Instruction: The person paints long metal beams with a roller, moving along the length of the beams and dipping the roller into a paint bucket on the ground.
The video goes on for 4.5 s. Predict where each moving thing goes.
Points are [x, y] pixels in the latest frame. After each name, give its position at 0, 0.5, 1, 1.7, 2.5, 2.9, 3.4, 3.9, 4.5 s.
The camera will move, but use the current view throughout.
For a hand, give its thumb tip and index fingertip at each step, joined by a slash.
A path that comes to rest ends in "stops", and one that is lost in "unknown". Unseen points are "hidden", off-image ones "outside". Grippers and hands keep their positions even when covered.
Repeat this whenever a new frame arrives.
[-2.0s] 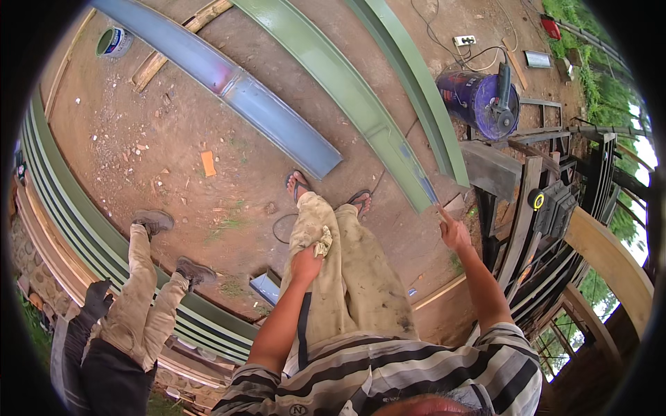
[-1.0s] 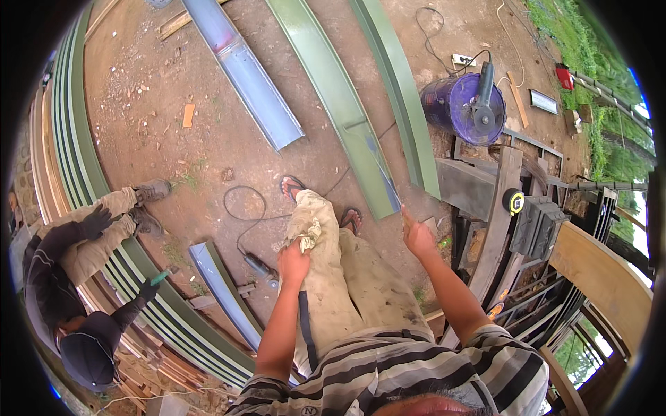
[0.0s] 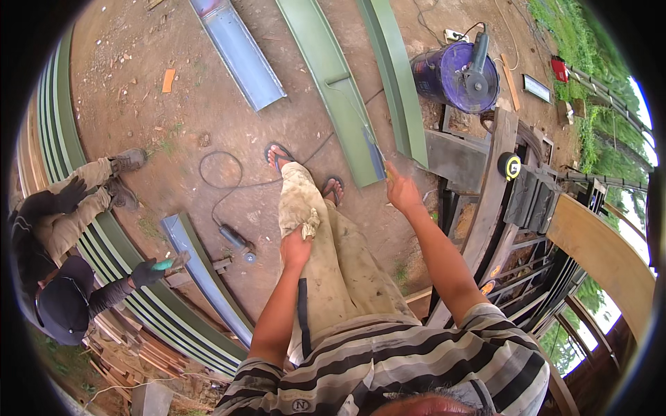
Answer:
long-handled paint roller with yellow grip: [370, 127] [382, 168] [401, 223] [400, 238] [351, 96] [384, 191] [373, 146] [356, 110] [366, 102]
crumpled paint-stained rag: [310, 225] [308, 227] [308, 224] [307, 226] [307, 229] [308, 225] [305, 211] [303, 208] [309, 219]
left hand: [308, 236]/[301, 225] [307, 238]/[299, 227] [307, 237]/[299, 226] [304, 237]/[296, 225] [307, 238]/[300, 226] [309, 234]/[302, 224] [306, 221]/[301, 213] [301, 214]/[298, 210] [306, 229]/[301, 219]
right hand: [391, 187]/[391, 166] [398, 225]/[399, 204] [416, 274]/[417, 254] [415, 285]/[416, 267] [371, 147]/[370, 124] [402, 242]/[401, 219] [391, 203]/[391, 179] [374, 166]/[374, 143] [387, 163]/[388, 139]

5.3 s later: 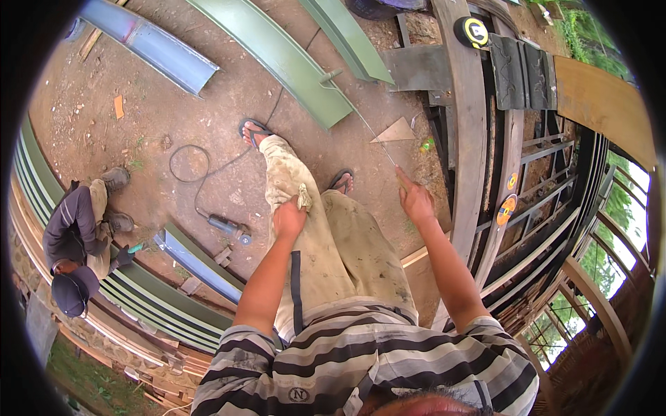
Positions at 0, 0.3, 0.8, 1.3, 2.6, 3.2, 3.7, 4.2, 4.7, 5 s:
long-handled paint roller with yellow grip: [370, 129] [401, 183] [343, 84] outside [383, 157] [393, 141] [395, 152] [394, 153] [393, 149] [392, 184]
crumpled paint-stained rag: [303, 199] [298, 192] [293, 186] [285, 182] [321, 223] [322, 230] stops
left hand: [303, 209]/[296, 199] [297, 200]/[289, 189] [293, 194]/[287, 187] [283, 189]/[278, 182] [319, 231]/[312, 223] [321, 238]/[315, 228] stops
right hand: [403, 192]/[401, 169] [429, 236]/[427, 216] [385, 146]/[378, 120] [280, 13]/outside [396, 210]/[402, 194] [401, 177]/[386, 172] [403, 199]/[388, 192] [405, 193]/[391, 187] [403, 195]/[390, 190] [409, 239]/[397, 235]

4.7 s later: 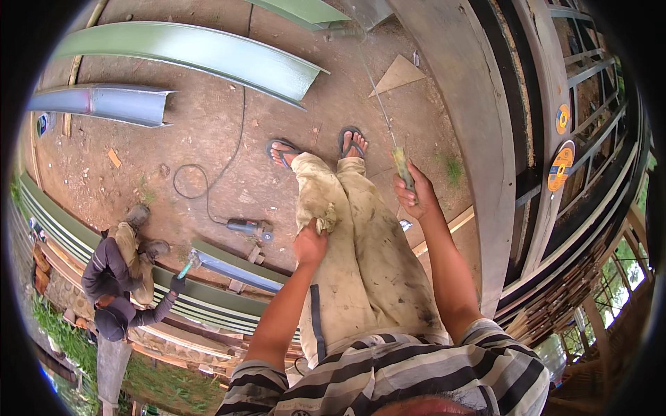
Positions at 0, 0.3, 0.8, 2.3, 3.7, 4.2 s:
long-handled paint roller with yellow grip: [379, 101] [389, 148] [352, 157] [342, 161] [302, 142] [302, 140]
crumpled paint-stained rag: [326, 220] [326, 220] [325, 221] [323, 225] [316, 220] [306, 215]
left hand: [324, 230]/[316, 221] [324, 229]/[316, 222] [324, 230]/[315, 221] [321, 236]/[313, 226] [313, 230]/[306, 222] [303, 226]/[294, 215]
right hand: [409, 161]/[392, 157] [425, 222]/[411, 216] [403, 218]/[400, 191] [391, 222]/[387, 197] [365, 203]/[353, 175] [366, 200]/[355, 174]

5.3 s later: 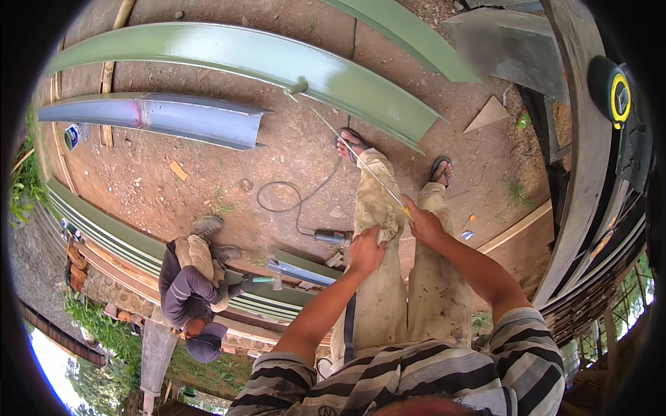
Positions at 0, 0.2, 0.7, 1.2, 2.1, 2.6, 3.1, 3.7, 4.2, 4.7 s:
long-handled paint roller with yellow grip: [354, 153] [294, 123] [337, 139] [296, 124] [403, 155] [484, 212] [395, 156] [207, 87] [354, 128] [260, 161]
crumpled paint-stained rag: [386, 233] [381, 235] [383, 231] [386, 234] [411, 234] [415, 236] [403, 232] [386, 230] [365, 225] [300, 250]
left hand: [382, 243]/[379, 229] [379, 242]/[375, 229] [380, 241]/[375, 228] [384, 242]/[379, 230] [413, 244]/[405, 237] [417, 244]/[409, 238] [403, 243]/[396, 236] [386, 241]/[380, 232] [364, 236]/[355, 229] [302, 257]/[296, 247]
right hand: [412, 222]/[402, 192] [363, 192]/[350, 163] [405, 210]/[394, 181] [360, 183]/[345, 149] [465, 212]/[451, 195] [521, 268]/[514, 251] [468, 218]/[451, 197] [261, 98]/[235, 83] [427, 196]/[403, 166] [347, 194]/[331, 162]

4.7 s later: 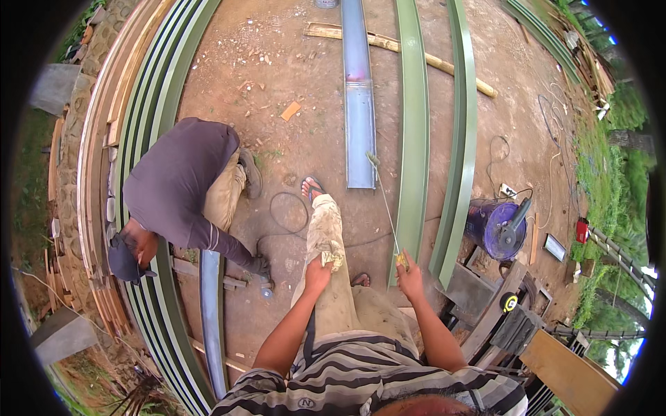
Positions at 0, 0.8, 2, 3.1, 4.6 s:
long-handled paint roller with yellow grip: [387, 211] [377, 123] outside outside outside
crumpled paint-stained rag: [332, 257] [298, 206] hidden hidden hidden
left hand: [331, 261]/[329, 252] [294, 207]/[294, 206] [199, 38]/[193, 48] outside unknown
right hand: [399, 267]/[406, 250] [403, 139]/[399, 135] outside outside outside

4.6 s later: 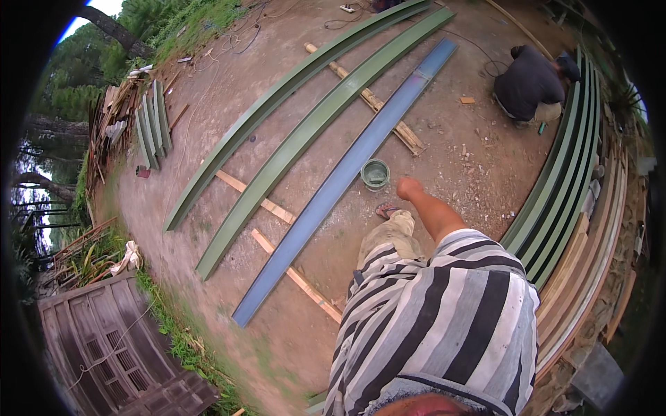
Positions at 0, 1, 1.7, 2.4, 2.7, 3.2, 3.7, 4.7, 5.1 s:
long-handled paint roller with yellow grip: [389, 182] [385, 186] [314, 203] [257, 282] [243, 305] [235, 318] [237, 309] [246, 303] [253, 294]
crumpled paint-stained rag: hidden hidden [328, 316] [342, 312] [341, 312] [335, 313] [335, 314] stops
right hand: [402, 189]/[402, 188] [403, 195]/[400, 191] [346, 190]/[337, 191] [271, 263]/[266, 266] [252, 290]/[249, 291] [244, 305]/[240, 306] [250, 297]/[246, 295] [261, 294]/[260, 288] [272, 285]/[272, 278]

